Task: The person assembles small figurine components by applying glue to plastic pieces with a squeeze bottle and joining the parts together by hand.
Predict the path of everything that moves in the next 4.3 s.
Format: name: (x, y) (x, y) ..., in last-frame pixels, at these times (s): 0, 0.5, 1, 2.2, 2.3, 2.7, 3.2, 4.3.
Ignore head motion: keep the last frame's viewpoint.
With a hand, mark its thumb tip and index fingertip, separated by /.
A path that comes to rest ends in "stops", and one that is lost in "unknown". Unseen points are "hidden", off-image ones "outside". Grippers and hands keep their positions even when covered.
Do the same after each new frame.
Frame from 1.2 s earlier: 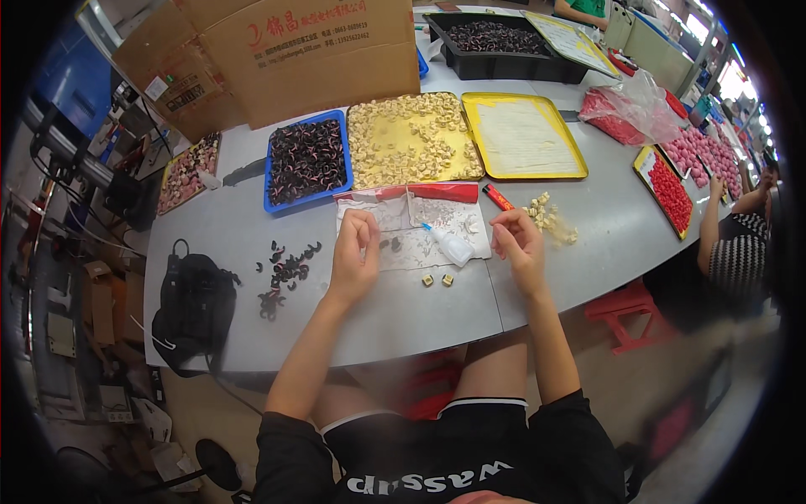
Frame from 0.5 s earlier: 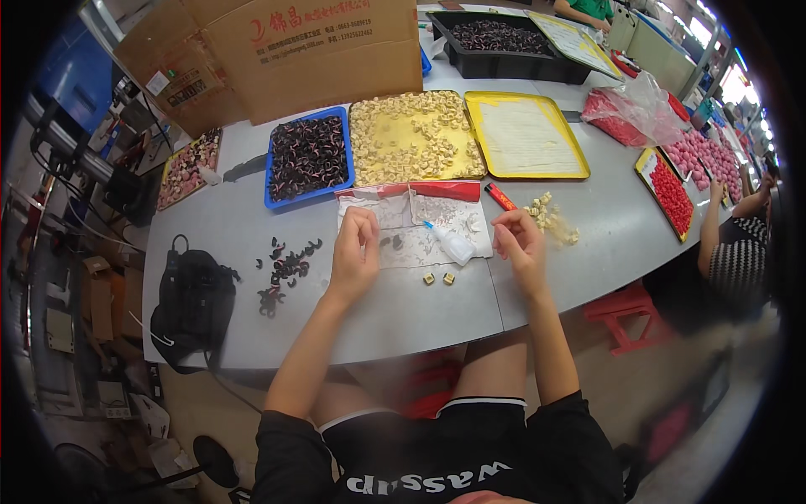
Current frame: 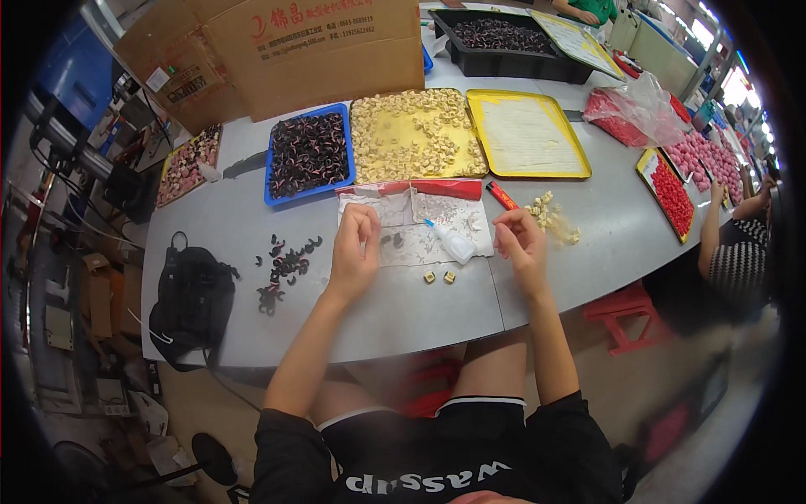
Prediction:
right hand: (500, 227)/(497, 225) (566, 347)/(565, 352) outside outside outside (594, 474)/(568, 483) (461, 243)/(460, 228) (460, 248)/(465, 222)

